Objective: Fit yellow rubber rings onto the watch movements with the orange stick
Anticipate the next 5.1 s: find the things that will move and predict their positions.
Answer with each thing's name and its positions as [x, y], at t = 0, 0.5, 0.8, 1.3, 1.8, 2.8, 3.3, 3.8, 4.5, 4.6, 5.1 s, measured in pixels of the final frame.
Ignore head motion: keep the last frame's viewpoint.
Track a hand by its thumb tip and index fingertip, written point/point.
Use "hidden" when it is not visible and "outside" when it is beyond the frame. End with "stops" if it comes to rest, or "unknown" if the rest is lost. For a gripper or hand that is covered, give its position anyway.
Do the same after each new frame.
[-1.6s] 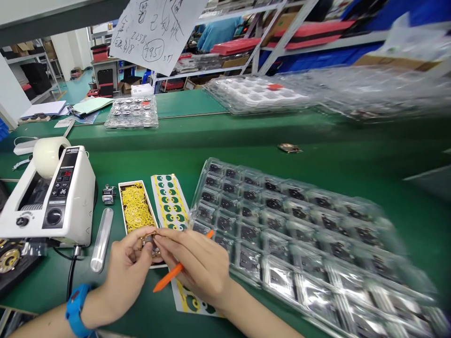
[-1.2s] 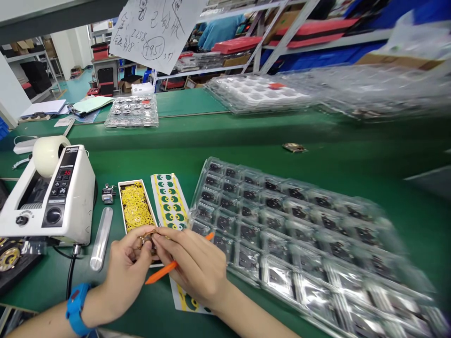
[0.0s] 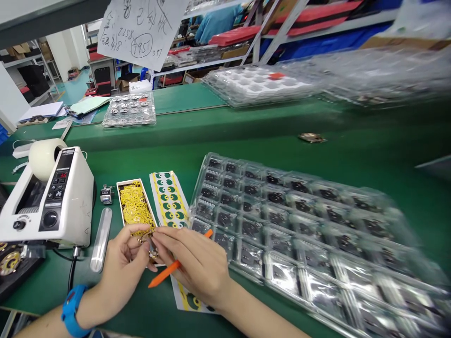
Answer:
orange stick: [176, 265] [171, 265] [169, 261] [168, 264] [180, 263] [179, 240] hidden hidden [186, 234] [185, 235] [183, 236]
rose-gold watch case: [149, 243] [146, 242] [146, 240] [144, 240] [138, 244] [150, 243] hidden hidden [160, 242] stops
left hand: [159, 242]/[152, 233] [156, 247]/[154, 235] [156, 242]/[151, 235] [153, 236]/[139, 241] [153, 240]/[142, 240] [142, 240]/[155, 230] [31, 262]/[58, 257] [48, 249]/[53, 264] [153, 242]/[145, 260] [153, 242]/[145, 261] [152, 241]/[142, 263]
right hand: [160, 240]/[152, 237] [157, 242]/[151, 239] [157, 242]/[151, 240] [154, 241]/[148, 242] [159, 241]/[153, 248] [151, 234]/[163, 258] unknown

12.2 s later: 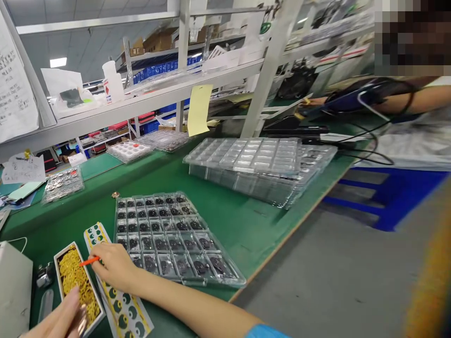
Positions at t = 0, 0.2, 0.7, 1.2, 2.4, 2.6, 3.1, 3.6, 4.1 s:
orange stick: [90, 261] [110, 228] [125, 228] [118, 235] [115, 261] [114, 263] [121, 257] [126, 260] [109, 257]
rose-gold watch case: hidden [92, 239] [86, 231] [85, 235] [83, 250] [87, 251] [87, 254] [86, 262] [96, 262]
left hand: [75, 300]/[78, 278] [84, 243]/[81, 232] [83, 229]/[85, 221] [84, 233]/[87, 225] [83, 247]/[86, 236] [86, 248]/[90, 238] [90, 249]/[90, 241] [92, 256]/[91, 254] [100, 273]/[102, 247]
right hand: [93, 260]/[92, 266] [104, 226]/[103, 239] [121, 219]/[110, 232] [110, 232]/[100, 240] [104, 259]/[90, 253] [102, 258]/[87, 253] [108, 250]/[96, 250] [109, 251]/[97, 254] [104, 254]/[98, 259]

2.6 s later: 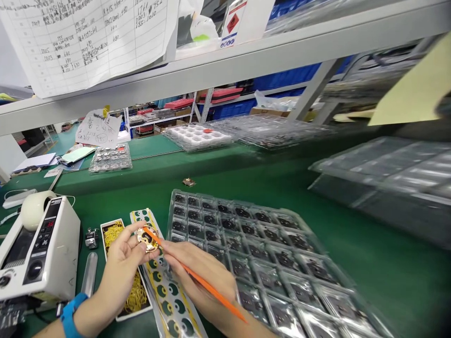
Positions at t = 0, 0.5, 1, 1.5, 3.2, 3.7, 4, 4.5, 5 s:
orange stick: [192, 273] [206, 271] [212, 277] [168, 253] hidden [244, 231] [238, 221] [229, 206] [168, 240]
rose-gold watch case: [147, 238] [142, 239] [140, 248] [149, 250] [112, 217] [113, 214] [125, 227] [138, 236] [142, 235]
left hand: [151, 238]/[149, 224] [150, 238]/[146, 226] [149, 244]/[147, 241] [151, 263]/[156, 237] [123, 222]/[113, 203] [121, 218]/[114, 204] [134, 230]/[128, 213] [145, 245]/[148, 232] [150, 240]/[143, 256]
right hand: [168, 255]/[154, 245] [179, 251]/[163, 244] [179, 252]/[162, 249] [161, 247]/[153, 249] unknown

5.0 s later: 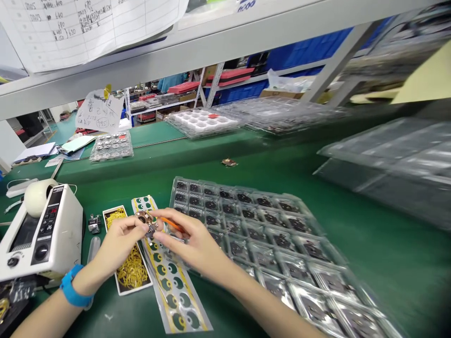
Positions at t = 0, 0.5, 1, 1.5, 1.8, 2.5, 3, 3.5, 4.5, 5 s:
orange stick: [171, 223] [171, 257] [195, 218] [194, 221] [193, 224] [181, 232] [176, 226] [181, 255] [180, 256] [182, 259]
rose-gold watch case: [145, 219] [149, 225] [154, 221] [159, 226] [159, 227] [157, 230] [156, 232] [154, 232] [155, 235] [156, 237]
dark metal watch back cover: [151, 230] [157, 226] [162, 222] [160, 227] [160, 228] [157, 231] [156, 233] [154, 233] hidden hidden
left hand: [154, 223]/[146, 239] [156, 224]/[147, 237] [159, 228]/[159, 206] [159, 235]/[165, 213] [163, 239]/[166, 217] [164, 232]/[161, 223] [163, 235]/[162, 235] [165, 232]/[154, 231] [159, 240]/[163, 226] [162, 241]/[165, 228]
right hand: [154, 231]/[147, 220] [164, 240]/[151, 236] [166, 218]/[167, 226] [165, 223]/[167, 231] [166, 224]/[166, 231] [163, 228]/[165, 234] [161, 228]/[164, 237] [164, 231]/[160, 231] [164, 231]/[160, 235] [165, 234]/[160, 235]

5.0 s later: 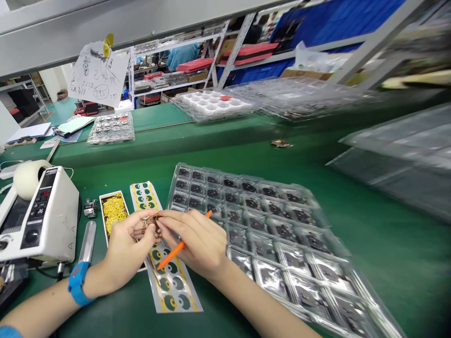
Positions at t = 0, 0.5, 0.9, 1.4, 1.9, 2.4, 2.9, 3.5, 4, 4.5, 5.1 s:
orange stick: [180, 247] [177, 246] [176, 247] [183, 239] [182, 223] [179, 228] [179, 232] hidden hidden [158, 229] [163, 225]
rose-gold watch case: [152, 223] [152, 225] [152, 220] [144, 222] [150, 212] [153, 215] [153, 213] [135, 235] [136, 235] [137, 234] [142, 237]
dark metal watch back cover: hidden hidden hidden hidden [150, 212] [153, 214] [153, 212] [135, 234] [136, 234] [137, 234] [142, 237]
left hand: [159, 228]/[163, 215] [153, 227]/[162, 215] [158, 223]/[151, 218] [157, 225]/[149, 222] [158, 215]/[153, 209] [157, 219]/[152, 218] [158, 216]/[151, 221] [130, 260]/[139, 244] [5, 278]/[13, 298] [40, 252]/[43, 268] [136, 235]/[127, 252]
right hand: [162, 221]/[157, 222] [162, 223]/[157, 224] [162, 220]/[159, 221] [156, 222]/[157, 232] [152, 216]/[166, 230] stops

